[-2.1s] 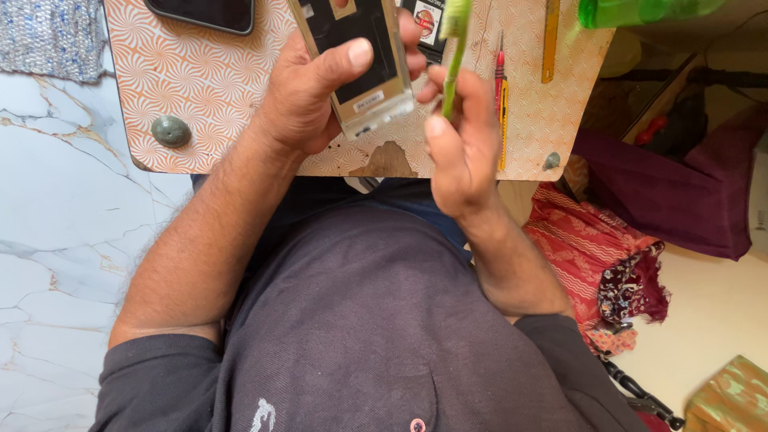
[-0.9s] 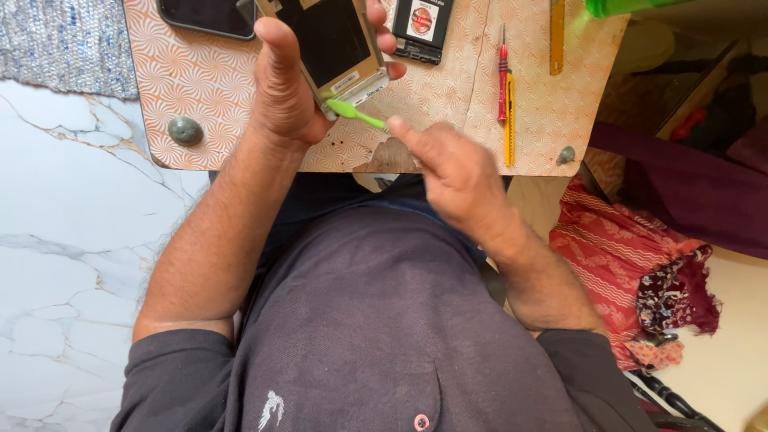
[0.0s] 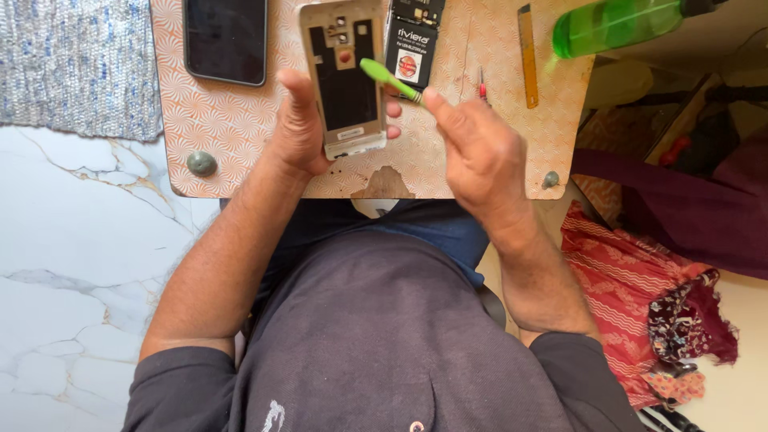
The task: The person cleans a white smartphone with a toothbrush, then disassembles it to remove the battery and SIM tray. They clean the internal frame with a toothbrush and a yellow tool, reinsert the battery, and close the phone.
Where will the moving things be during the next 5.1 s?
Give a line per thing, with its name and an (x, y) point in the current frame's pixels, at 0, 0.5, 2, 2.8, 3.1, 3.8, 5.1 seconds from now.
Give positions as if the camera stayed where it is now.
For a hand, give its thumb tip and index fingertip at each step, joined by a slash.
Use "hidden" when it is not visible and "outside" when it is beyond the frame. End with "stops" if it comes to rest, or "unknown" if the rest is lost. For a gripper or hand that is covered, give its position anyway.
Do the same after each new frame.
green toothbrush: (398, 84) (387, 97) (417, 85) (388, 104) (406, 91) (400, 92) (396, 138)
gold phone back cover: (346, 79) (361, 87) (373, 94) (375, 93) (378, 97) (376, 95) (372, 125)
left hand: (284, 83)/(384, 66) (297, 89)/(388, 68) (318, 91)/(400, 82) (320, 86)/(402, 84) (326, 90)/(402, 94) (324, 86)/(399, 91) (323, 118)/(393, 117)
right hand: (442, 126)/(420, 97) (442, 123)/(419, 93) (462, 117)/(440, 89) (441, 130)/(422, 101) (446, 125)/(429, 97) (451, 123)/(427, 96) (436, 158)/(420, 136)

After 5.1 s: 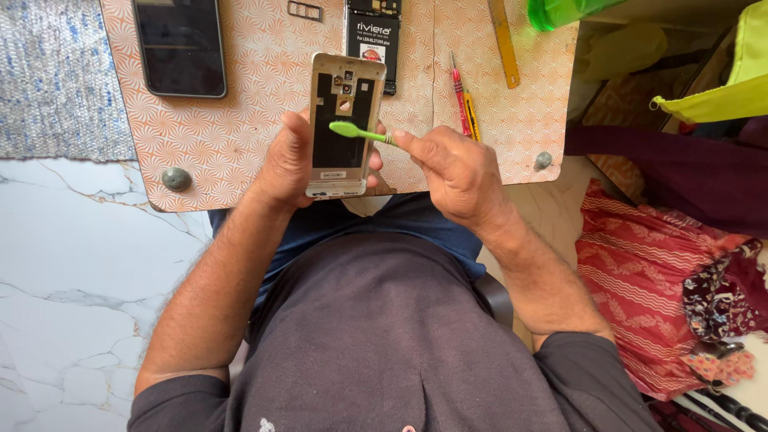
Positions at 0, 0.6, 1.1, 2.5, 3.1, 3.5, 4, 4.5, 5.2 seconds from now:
green toothbrush: (371, 136) (389, 89) (398, 113) (486, 81) stops
gold phone back cover: (343, 125) (350, 133) (338, 124) (281, 88) (289, 97) (292, 101) (268, 87) (272, 86) (288, 85)
white smartphone body with battery: (373, 26) (373, 26) (373, 26) (373, 26) (373, 26) (373, 26) (373, 26) (382, 35) (376, 42)
left hand: (285, 124)/(370, 114) (288, 129)/(376, 110) (283, 125)/(362, 104) (236, 82)/(306, 70) (236, 83)/(304, 72) (236, 84)/(311, 74) (218, 78)/(289, 54) (224, 79)/(293, 56) (244, 70)/(302, 62)
right hand: (418, 151)/(396, 130) (443, 119)/(419, 93) (441, 139)/(426, 113) (481, 187)/(437, 149) outside outside/(503, 404) (341, 62)/outside (374, 82)/outside (374, 64)/(396, 30)

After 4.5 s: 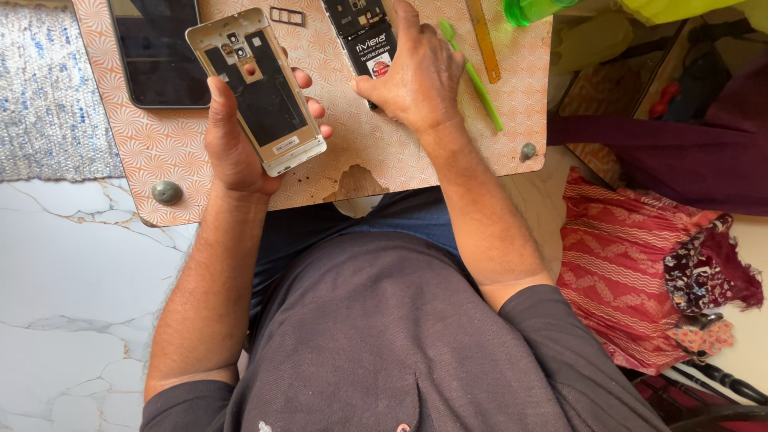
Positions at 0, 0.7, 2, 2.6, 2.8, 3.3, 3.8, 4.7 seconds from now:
gold phone back cover: (257, 92) (273, 91) (285, 99) (287, 102) (288, 103) (278, 99) (289, 103) (298, 104)
white smartphone body with battery: (366, 38) (361, 49) (356, 98) (359, 89) (360, 90) (368, 90) (370, 94) (345, 91)
left hand: (208, 87)/(276, 62) (228, 77)/(286, 67) (280, 116)/(296, 65) (283, 119)/(294, 64) (280, 118)/(297, 66) (242, 97)/(283, 71) (267, 111)/(293, 68) (292, 121)/(304, 65)
right hand: (358, 85)/outside (357, 68)/(377, 33) (376, 110)/(356, 85) (384, 108)/(364, 79) (386, 110)/(366, 80) (395, 110)/(372, 77) (393, 111)/(372, 78) (366, 115)/(355, 88)

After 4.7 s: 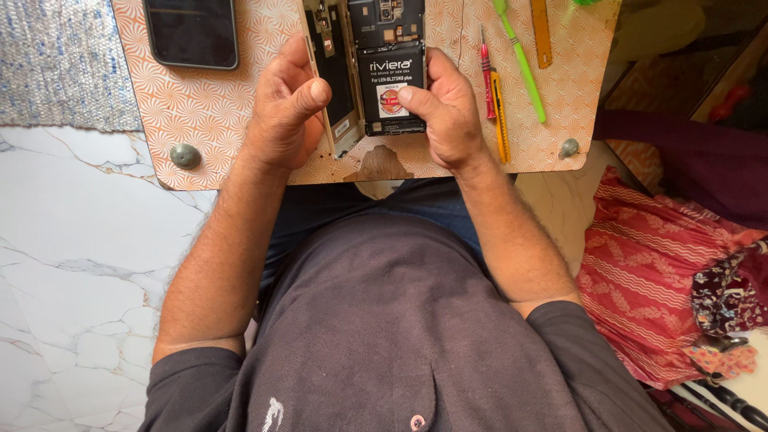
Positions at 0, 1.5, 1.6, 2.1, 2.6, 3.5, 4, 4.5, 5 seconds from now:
gold phone back cover: (331, 72) (343, 99) (343, 102) (344, 103) (335, 72) (330, 68) (333, 68) (339, 65) (341, 65)
white smartphone body with battery: (390, 60) (375, 84) (376, 86) (378, 88) (373, 66) (367, 55) (357, 53) (350, 52) (349, 52)
left hand: (322, 91)/(341, 29) (339, 91)/(345, 47) (337, 93)/(342, 43) (337, 90)/(346, 46) (342, 91)/(339, 28) (342, 98)/(334, 9) (351, 108)/(329, 5) (353, 101)/(328, 6) (350, 95)/(329, 8)
right hand: (402, 91)/(394, 60) (383, 83)/(388, 79) (383, 84)/(390, 82) (384, 84)/(393, 91) (379, 87)/(386, 56) (377, 94)/(382, 48) (359, 93)/(373, 36) (358, 90)/(368, 31) (358, 90)/(361, 36)

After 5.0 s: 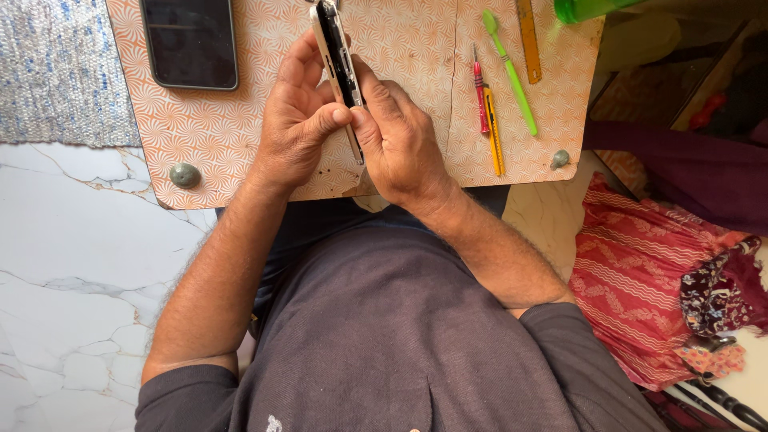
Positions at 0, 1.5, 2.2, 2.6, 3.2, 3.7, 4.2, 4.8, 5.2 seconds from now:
gold phone back cover: (336, 84) (290, 90) hidden hidden (354, 94) (358, 103) (362, 109) (368, 111) (370, 111)
white smartphone body with battery: (344, 72) (318, 86) (343, 115) (336, 68) (354, 104) (358, 111) (362, 115) (368, 116) (370, 115)
left hand: (346, 113)/(324, 29) (323, 116)/(332, 50) (328, 145)/(363, 95) (310, 94)/(316, 70) (322, 114)/(306, 97) (328, 124)/(315, 107) (347, 123)/(329, 112) (358, 122)/(346, 109) (358, 123)/(349, 108)
right hand: (353, 108)/(356, 57) (320, 168)/(336, 81) (377, 88)/(363, 58) (396, 80)/(395, 59) (391, 107)/(398, 85) (391, 116)/(399, 91) (392, 117)/(400, 98) (388, 121)/(397, 102) (388, 127)/(397, 99)

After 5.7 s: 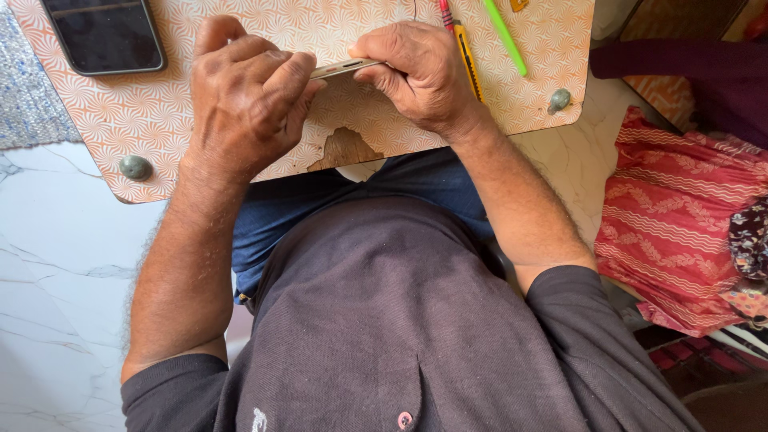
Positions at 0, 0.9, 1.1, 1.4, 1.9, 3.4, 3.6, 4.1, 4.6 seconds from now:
gold phone back cover: (330, 68) (359, 52) (351, 79) (348, 81) (352, 74) (323, 77) (340, 71) (354, 74) (357, 58)
white smartphone body with battery: (331, 73) (349, 71) (351, 86) (348, 88) (352, 81) (325, 82) (340, 76) (354, 79) (354, 78)
left hand: (322, 79)/(305, 70) (322, 69)/(313, 59) (346, 97)/(328, 64) (352, 94)/(334, 65) (339, 85)/(327, 61) (312, 86)/(300, 70) (311, 87)/(301, 71) (337, 90)/(323, 72) (318, 77)/(315, 69)
right hand: (352, 81)/(359, 51) (361, 78)/(371, 48) (357, 93)/(369, 65) (352, 96)/(356, 62) (350, 95)/(361, 45) (334, 89)/(342, 61) (364, 77)/(374, 41) (369, 81)/(377, 58) (378, 75)/(393, 56)

